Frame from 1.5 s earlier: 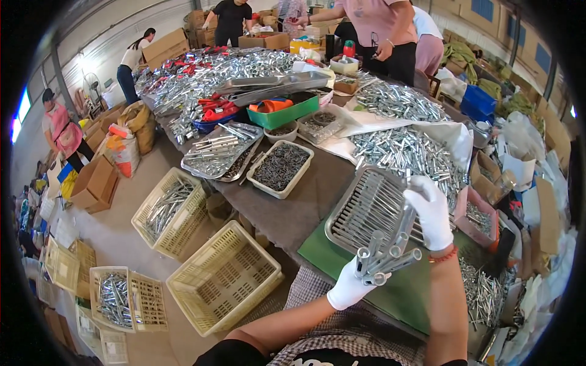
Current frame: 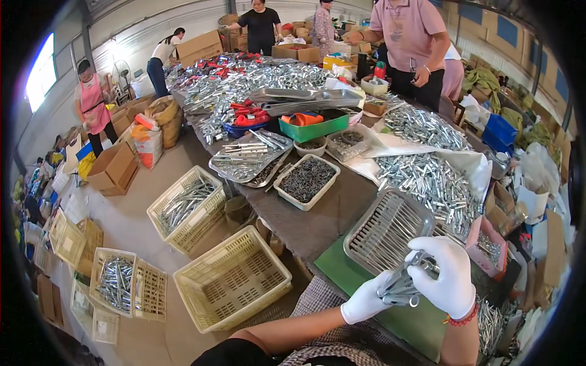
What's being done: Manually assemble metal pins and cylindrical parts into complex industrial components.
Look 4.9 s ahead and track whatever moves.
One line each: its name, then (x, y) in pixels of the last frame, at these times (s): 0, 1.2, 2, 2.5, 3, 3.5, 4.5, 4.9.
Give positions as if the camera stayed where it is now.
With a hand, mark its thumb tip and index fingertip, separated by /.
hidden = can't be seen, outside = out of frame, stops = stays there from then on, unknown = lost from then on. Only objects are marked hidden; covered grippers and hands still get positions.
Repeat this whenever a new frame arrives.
bundle of metal socket rods: (403, 284) (403, 292) (407, 295) (406, 287) (405, 281) (403, 280) (392, 281) (375, 277)
single metal socket rod: hidden hidden hidden hidden hidden (486, 229) (424, 278) hidden
left hand: (405, 301)/(404, 279) (398, 304)/(400, 284) (395, 305)/(397, 283) (401, 303)/(401, 282) (399, 299)/(399, 279) (398, 295)/(396, 273) (395, 295)/(389, 274) (376, 278)/(373, 260)
right hand: (413, 269)/(413, 246) (422, 275)/(422, 257) (399, 222)/(397, 218) (389, 225)/(393, 220) (389, 222)/(391, 215) (487, 233)/(485, 213) (422, 285)/(428, 265) (404, 284)/(410, 274)

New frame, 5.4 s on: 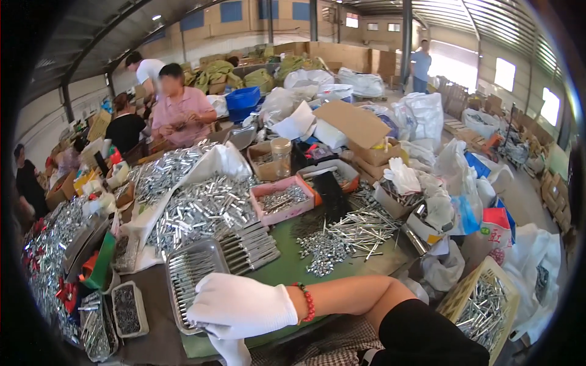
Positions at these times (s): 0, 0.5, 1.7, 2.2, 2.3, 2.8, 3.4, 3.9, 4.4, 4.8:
bundle of metal socket rods: (198, 330) (195, 334) (258, 298) (269, 294) (273, 294) (285, 265) (284, 268) (281, 273) (273, 276) (260, 279)
left hand: (233, 318)/(207, 308) (243, 320)/(222, 310) (307, 300)/(292, 278) (299, 304)/(288, 290) (298, 305)/(288, 290) (282, 275)/(281, 264) (300, 281)/(280, 252) (302, 283)/(283, 253) (308, 280)/(289, 252) (300, 278)/(273, 244)
right hand: (212, 325)/(207, 317) (226, 328)/(215, 321) (278, 300)/(285, 245) (276, 321)/(274, 266) (281, 323)/(278, 268) (290, 283)/(295, 254) (288, 272)/(289, 249) (271, 231)/(275, 224) (274, 229)/(271, 225) (273, 234)/(268, 228)

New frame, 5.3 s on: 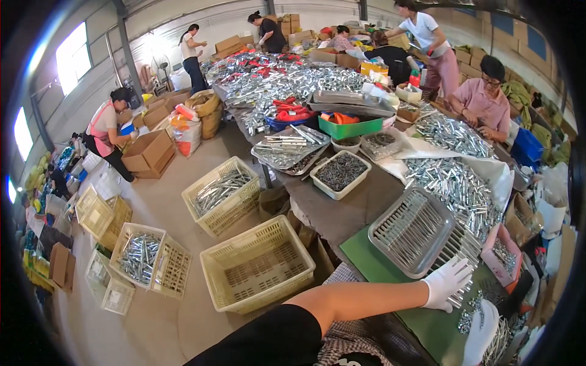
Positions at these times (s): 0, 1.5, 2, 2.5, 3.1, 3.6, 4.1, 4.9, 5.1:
single metal socket rod: hidden hidden hidden hidden (476, 247) (474, 249) (491, 271) (471, 252) hidden
left hand: (448, 310)/(470, 273) (429, 303)/(447, 286) (435, 295)/(442, 289) (442, 298)/(450, 288) (441, 302)/(448, 293) (470, 258)/(471, 239) (447, 290)/(456, 273) (428, 315)/(440, 303) (429, 314)/(442, 300)
right hand: (482, 313)/(487, 301) (469, 279)/(479, 265) (464, 264)/(468, 260) (475, 264)/(479, 261) (491, 247)/(493, 239) (484, 246)/(484, 237) (492, 274)/(497, 263) (474, 255)/(473, 254) (474, 255)/(472, 253)

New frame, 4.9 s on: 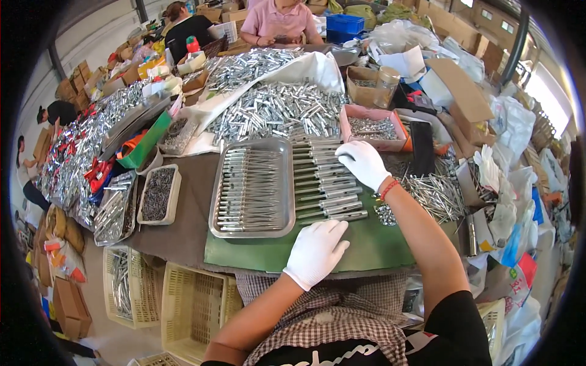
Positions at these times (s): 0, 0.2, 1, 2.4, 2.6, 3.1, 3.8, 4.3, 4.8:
left hand: (345, 245)/(344, 226) (345, 243)/(344, 223) (325, 238)/(330, 219) (371, 314)/(376, 308) (368, 311)/(373, 304) (353, 300)/(357, 295) (347, 295)/(351, 292) stops
right hand: (343, 156)/(341, 155) (343, 155)/(340, 154) (499, 302)/(501, 298) (462, 359)/outside (463, 359)/outside (456, 357)/(458, 363) (462, 361)/(465, 365) (477, 365)/outside outside

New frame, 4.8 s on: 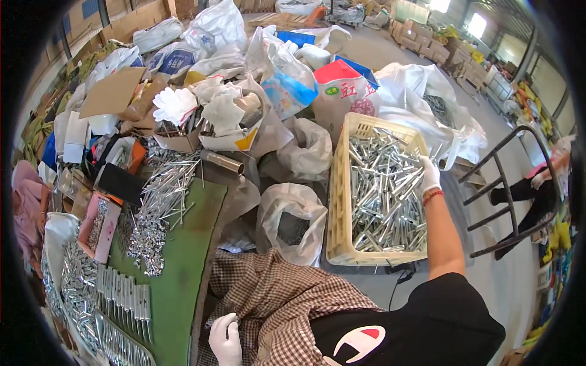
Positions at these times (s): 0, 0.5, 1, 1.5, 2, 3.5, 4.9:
bundle of metal socket rods: (432, 157) (437, 148) (257, 242) (205, 291) (229, 266) (178, 262) (188, 364)
left hand: (233, 324)/(234, 317) (237, 319)/(237, 312) (212, 292)/(203, 265) (182, 300)/(180, 289) (235, 278)/(206, 262) (179, 250)/(178, 246) (181, 361)/(179, 353)
right hand: (423, 157)/(421, 159) (429, 146)/(425, 142) (246, 223)/(226, 214) (190, 276)/(174, 274) (209, 227)/(200, 223) (216, 252)/(211, 240) outside

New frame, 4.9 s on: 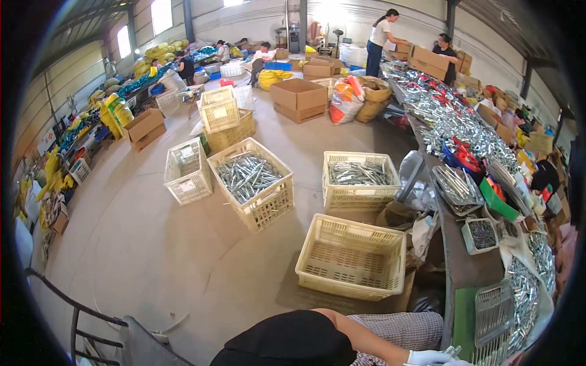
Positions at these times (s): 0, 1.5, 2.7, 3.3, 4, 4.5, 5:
bundle of metal socket rods: (449, 355) outside outside outside outside outside outside
left hand: (454, 357)/(454, 365) outside outside outside/(500, 361) outside/(495, 360) outside outside

